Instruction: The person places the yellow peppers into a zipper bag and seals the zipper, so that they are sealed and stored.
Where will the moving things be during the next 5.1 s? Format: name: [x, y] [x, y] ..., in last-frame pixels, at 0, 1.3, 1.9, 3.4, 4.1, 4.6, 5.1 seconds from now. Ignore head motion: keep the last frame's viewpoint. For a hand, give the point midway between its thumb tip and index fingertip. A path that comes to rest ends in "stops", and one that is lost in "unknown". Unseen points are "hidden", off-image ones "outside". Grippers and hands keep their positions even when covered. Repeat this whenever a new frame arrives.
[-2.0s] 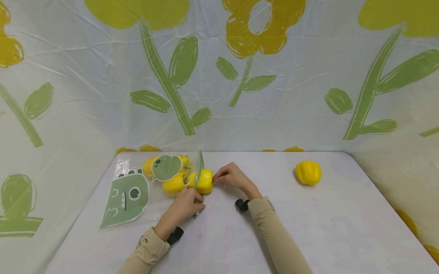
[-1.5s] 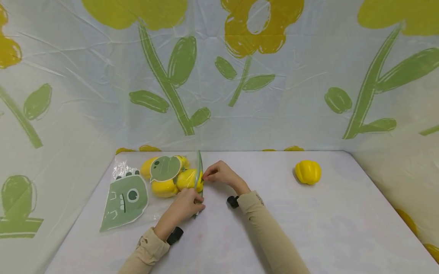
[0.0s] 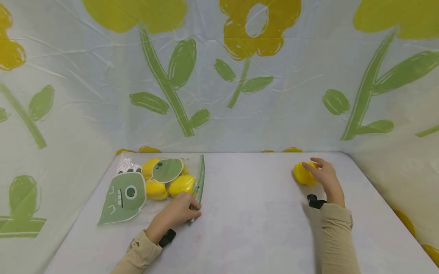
yellow bell pepper: [305, 174] [297, 179] [285, 172] [207, 172] [201, 171] [195, 171] [193, 170]
right hand: [310, 160] [301, 176] [290, 168] [212, 170] [210, 172] [206, 173] [208, 177]

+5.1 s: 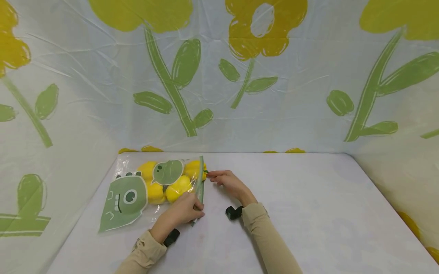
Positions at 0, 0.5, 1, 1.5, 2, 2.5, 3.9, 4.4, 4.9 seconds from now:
clear zipper bag with green dinosaur print: [154, 193] [152, 193] [151, 194] [151, 194] [151, 195] [153, 194] [168, 190] stops
yellow bell pepper: [179, 189] [179, 189] [179, 189] [179, 189] [179, 189] [179, 189] [179, 189] [195, 195] [198, 194]
yellow bell pepper: [195, 170] [193, 170] [186, 170] [186, 170] [186, 170] [186, 170] [186, 170] [200, 168] [201, 168]
left hand: [205, 216] [204, 216] [202, 218] [203, 218] [200, 216] [204, 218] [210, 213] [211, 204] [213, 206]
right hand: [210, 178] [208, 177] [204, 182] [204, 175] [204, 171] [204, 170] [219, 217] [219, 208] [222, 210]

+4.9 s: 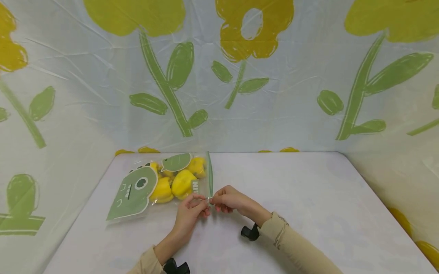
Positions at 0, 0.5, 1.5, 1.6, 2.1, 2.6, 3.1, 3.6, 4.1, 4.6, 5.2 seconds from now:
clear zipper bag with green dinosaur print: [163, 186] [163, 185] [166, 184] [166, 183] [167, 182] [168, 183] [168, 183] [168, 184] [171, 185] [209, 180] [221, 178]
yellow bell pepper: [184, 184] [183, 182] [185, 180] [185, 179] [185, 176] [187, 180] [188, 182] [188, 183] [189, 185] [225, 182] [236, 179]
yellow bell pepper: [196, 167] [196, 166] [197, 163] [197, 163] [198, 163] [198, 163] [198, 164] [199, 165] [200, 166] [233, 162] [243, 160]
left hand: [208, 203] [207, 199] [206, 199] [206, 200] [207, 201] [208, 200] [208, 203] [133, 177] [136, 185] [172, 178] [183, 175]
right hand: [216, 207] [215, 206] [212, 169] [213, 166] [213, 154] [213, 180] [213, 183] [213, 178] [216, 177] [250, 174] [261, 174]

